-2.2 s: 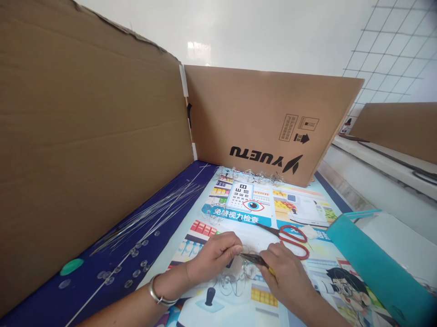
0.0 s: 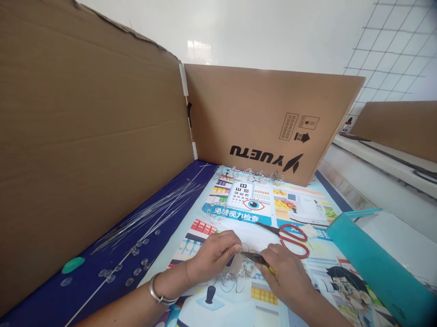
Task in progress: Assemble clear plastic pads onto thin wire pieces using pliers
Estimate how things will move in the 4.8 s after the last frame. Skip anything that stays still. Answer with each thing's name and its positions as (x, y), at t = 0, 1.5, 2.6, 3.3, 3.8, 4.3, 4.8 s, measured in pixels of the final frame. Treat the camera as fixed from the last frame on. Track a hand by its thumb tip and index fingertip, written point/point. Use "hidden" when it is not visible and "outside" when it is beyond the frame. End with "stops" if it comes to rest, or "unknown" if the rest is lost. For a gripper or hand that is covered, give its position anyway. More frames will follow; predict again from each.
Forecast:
yellow-handled needle-nose pliers: (259, 260) (267, 259) (275, 257) (270, 260) (270, 258) (265, 260) (264, 259)
looped wire piece with clear pads: (236, 273) (236, 273) (237, 257) stops
left hand: (201, 244)/(198, 253) (200, 235)/(202, 245) (197, 226)/(195, 235) stops
right hand: (225, 263)/(226, 265) (229, 260)/(225, 256) (242, 257)/(244, 257) (240, 260)/(240, 265) (238, 259)/(239, 261) (247, 260)/(238, 263) (240, 259)/(236, 263)

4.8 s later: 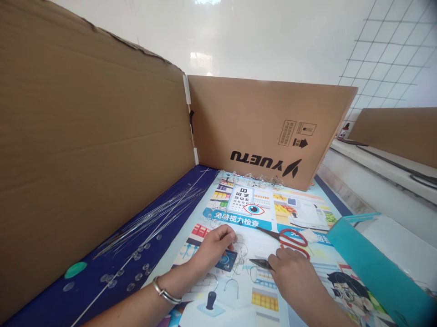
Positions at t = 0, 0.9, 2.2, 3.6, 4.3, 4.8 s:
yellow-handled needle-nose pliers: (264, 263) (265, 257) (266, 255) (259, 251) (260, 251) (266, 253)
left hand: (197, 231)/(196, 238) (196, 236)/(197, 242) (208, 246)/(205, 255) (192, 239)/(191, 243) (192, 234)/(191, 243) (198, 235)/(195, 242)
right hand: (240, 263)/(236, 268) (236, 258)/(235, 261) (234, 257)/(234, 259) (222, 258)/(223, 261) (224, 258)/(223, 252) (229, 256)/(228, 250)

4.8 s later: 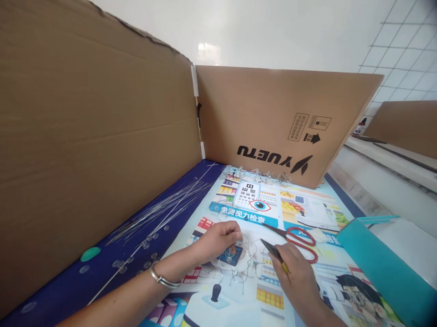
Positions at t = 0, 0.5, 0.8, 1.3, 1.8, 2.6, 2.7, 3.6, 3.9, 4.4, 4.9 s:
yellow-handled needle-nose pliers: (276, 253) (276, 255) (276, 254) (275, 256) (273, 257) (273, 257) (273, 257) (273, 256) (271, 255) (270, 256) (267, 259)
looped wire piece with clear pads: (243, 262) (243, 266) (243, 265) (247, 268) (251, 271) (251, 271) (252, 271) (252, 270) (249, 272) (249, 275) (245, 277)
left hand: (204, 231)/(201, 238) (208, 232)/(204, 243) (208, 231)/(204, 242) (211, 233)/(206, 241) (214, 237)/(210, 245) (213, 236)/(209, 245) (214, 236)/(209, 245) (213, 237)/(210, 244) (213, 238)/(216, 241) (213, 245)/(213, 252) (212, 247)/(210, 253)

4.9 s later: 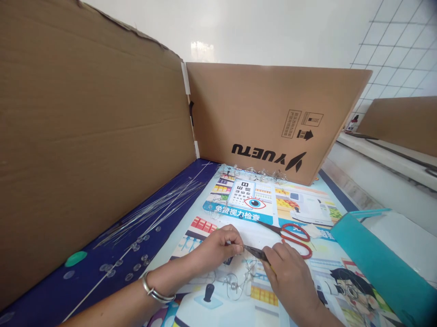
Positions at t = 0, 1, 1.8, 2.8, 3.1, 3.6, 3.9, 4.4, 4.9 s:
yellow-handled needle-nose pliers: (259, 254) (258, 257) (255, 259) (247, 266) (246, 264) (247, 265) (247, 266) stops
looped wire piece with clear pads: (238, 273) (235, 270) (232, 279) (225, 281) stops
left hand: (205, 244)/(203, 250) (201, 240)/(199, 243) (200, 245)/(199, 254) (195, 252)/(196, 258) (194, 251)/(196, 258) (192, 250)/(195, 257) (189, 249)/(193, 257) (188, 250)/(191, 257) (187, 251)/(188, 257)
right hand: (229, 256)/(225, 248) (231, 258)/(224, 248) (228, 257)/(223, 256) (226, 266)/(217, 260) (225, 264)/(216, 256) (225, 266)/(217, 259) stops

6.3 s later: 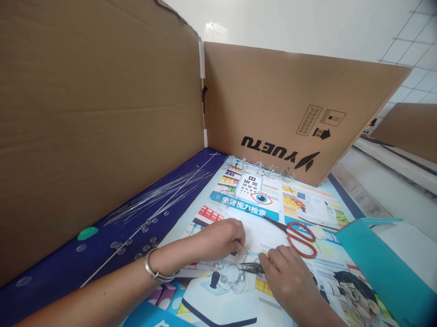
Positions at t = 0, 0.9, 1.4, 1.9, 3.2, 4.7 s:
looped wire piece with clear pads: (233, 272) (233, 275) (234, 275) (234, 274) (237, 275) (240, 277)

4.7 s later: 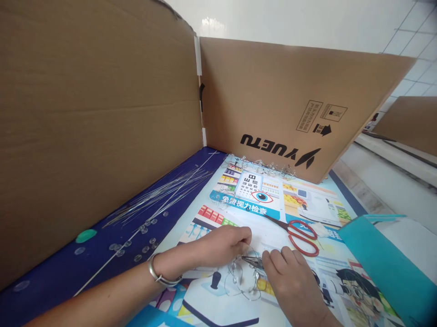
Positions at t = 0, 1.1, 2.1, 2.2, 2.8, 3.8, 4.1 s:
yellow-handled needle-nose pliers: (257, 263) (262, 261) (264, 264) (265, 265) (265, 259) (272, 260) (273, 259)
left hand: (204, 242)/(204, 247) (205, 237)/(207, 245) (205, 242)/(209, 249) (207, 243)/(209, 249) (206, 238)/(208, 246) (208, 240)/(210, 249) (210, 244)/(211, 253)
right hand: (234, 262)/(225, 252) (239, 261)/(230, 253) (234, 267)/(235, 270) (234, 267)/(234, 270) (237, 260)/(233, 258) (243, 259)/(237, 261) (244, 259)/(236, 257)

